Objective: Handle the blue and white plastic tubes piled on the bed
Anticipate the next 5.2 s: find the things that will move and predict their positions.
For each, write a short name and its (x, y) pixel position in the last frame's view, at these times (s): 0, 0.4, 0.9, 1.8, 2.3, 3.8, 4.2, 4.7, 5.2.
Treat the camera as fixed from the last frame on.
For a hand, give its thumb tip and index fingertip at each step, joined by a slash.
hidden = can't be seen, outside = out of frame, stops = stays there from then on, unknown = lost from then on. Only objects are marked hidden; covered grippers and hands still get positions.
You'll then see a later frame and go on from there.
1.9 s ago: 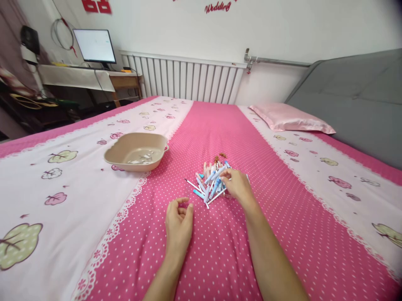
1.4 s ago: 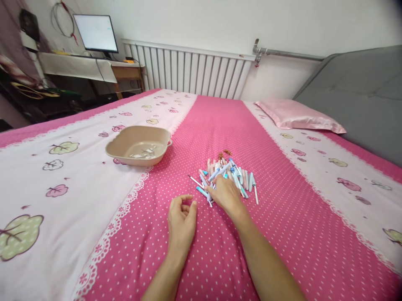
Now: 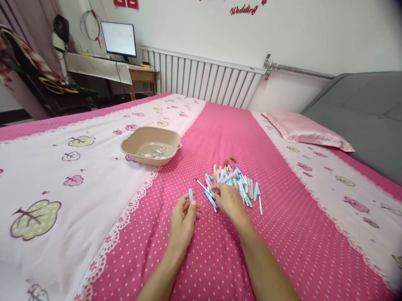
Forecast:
lavender pen barrel: (191, 196) (191, 196) (191, 196) (201, 203) (202, 203) (199, 196) (198, 195) (199, 197) (203, 206)
white pen refill with dark tip: (202, 185) (203, 187) (204, 187) (234, 178) (230, 180) (201, 185) (200, 185) (202, 187) (209, 192)
light blue pen tube: (210, 199) (210, 199) (210, 199) (210, 199) (210, 199) (210, 199) (210, 199) (211, 193) (220, 176)
left hand: (196, 200)/(195, 194) (196, 200)/(195, 194) (196, 200)/(195, 195) (202, 207)/(205, 195) (203, 207)/(206, 197) (202, 204)/(204, 196) (200, 203)/(202, 195) (202, 204)/(203, 196) (206, 209)/(209, 202)
right hand: (217, 194)/(212, 190) (216, 195)/(212, 192) (214, 195)/(212, 194) (251, 165)/(249, 170) (246, 166)/(243, 171) (236, 185)/(230, 184) (212, 197)/(215, 200) (214, 198)/(218, 205) (220, 179)/(218, 177)

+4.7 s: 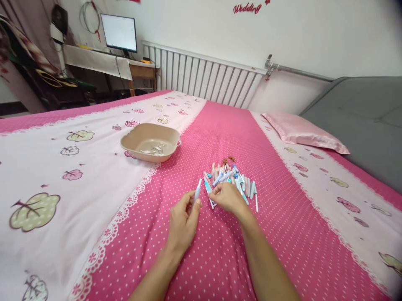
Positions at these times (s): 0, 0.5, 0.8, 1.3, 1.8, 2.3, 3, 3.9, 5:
lavender pen barrel: (197, 193) (201, 202) (200, 203) (200, 202) (198, 202) (199, 202) (199, 198) (199, 199) (196, 203)
white pen refill with dark tip: (200, 184) (207, 189) (207, 187) hidden hidden hidden hidden hidden hidden
light blue pen tube: (209, 190) (218, 173) (215, 173) (209, 179) (204, 182) (204, 182) (202, 182) (200, 183) (200, 185)
left hand: (200, 200)/(201, 192) (204, 205)/(206, 199) (204, 204)/(207, 200) (203, 204)/(206, 198) (202, 203)/(205, 198) (202, 203)/(206, 199) (201, 203)/(206, 206) (201, 202)/(205, 203) (201, 203)/(201, 206)
right hand: (211, 195)/(215, 202) (217, 176)/(216, 174) (215, 178)/(213, 175) (210, 184)/(208, 179) (205, 191)/(204, 183) (200, 194)/(203, 185) (202, 193)/(198, 177) (202, 192)/(200, 178) (199, 197)/(197, 183)

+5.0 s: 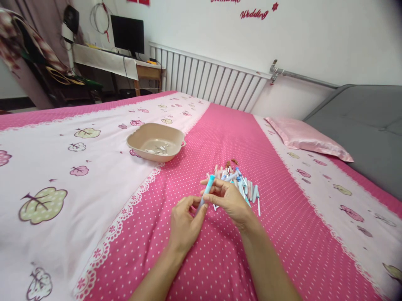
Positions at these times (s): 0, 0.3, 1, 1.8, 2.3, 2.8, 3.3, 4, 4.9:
lavender pen barrel: (201, 203) (201, 202) (196, 196) (197, 197) (198, 197) (198, 197) (198, 197) (199, 199) (204, 204)
light blue pen tube: (209, 186) (206, 187) (199, 180) (200, 181) (201, 181) (201, 181) (201, 182) (203, 183) (211, 187)
thin white pen refill: hidden hidden (225, 201) (225, 201) (234, 211) (242, 217) (247, 220) stops
left hand: (206, 204)/(205, 207) (204, 204)/(201, 210) (201, 199)/(200, 199) (202, 200)/(201, 200) (202, 200)/(201, 200) (202, 201)/(202, 201) (202, 200)/(202, 201) (203, 202)/(202, 202) (206, 207)/(205, 206)
right hand: (204, 198)/(202, 183) (200, 199)/(199, 188) (229, 179)/(229, 172) (237, 192)/(234, 190) (238, 194)/(234, 191) (238, 197)/(233, 194) (230, 182)/(233, 180) (228, 175)/(229, 173) (231, 176)/(228, 176)

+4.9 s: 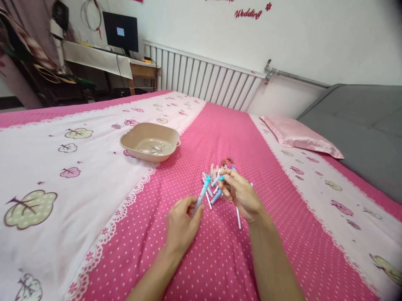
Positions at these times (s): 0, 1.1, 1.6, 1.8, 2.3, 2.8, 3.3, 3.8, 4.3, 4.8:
lavender pen barrel: (199, 203) (201, 208) (201, 208) (200, 201) (187, 192) (190, 186) (265, 182) (315, 202) (315, 205) (316, 206)
light blue pen tube: (205, 186) (211, 192) (211, 191) (206, 184) (183, 178) (186, 170) (266, 165) (310, 190) (308, 195) (309, 195)
small teal pen cap: (222, 178) (217, 182) (218, 180) (209, 174) (179, 168) (182, 158) (266, 153) (308, 183) (304, 188) (305, 188)
left hand: (200, 206)/(200, 205) (204, 208)/(204, 206) (205, 208)/(204, 206) (204, 206)/(202, 204) (195, 198)/(193, 195) (194, 195)/(189, 189) (200, 200)/(188, 189) stops
right hand: (225, 175)/(222, 175) (217, 181)/(217, 180) (215, 181)/(217, 178) (213, 182)/(214, 174) (195, 210)/(194, 203) (195, 199)/(195, 195) (266, 185)/(264, 183) (322, 214)/(320, 209) stops

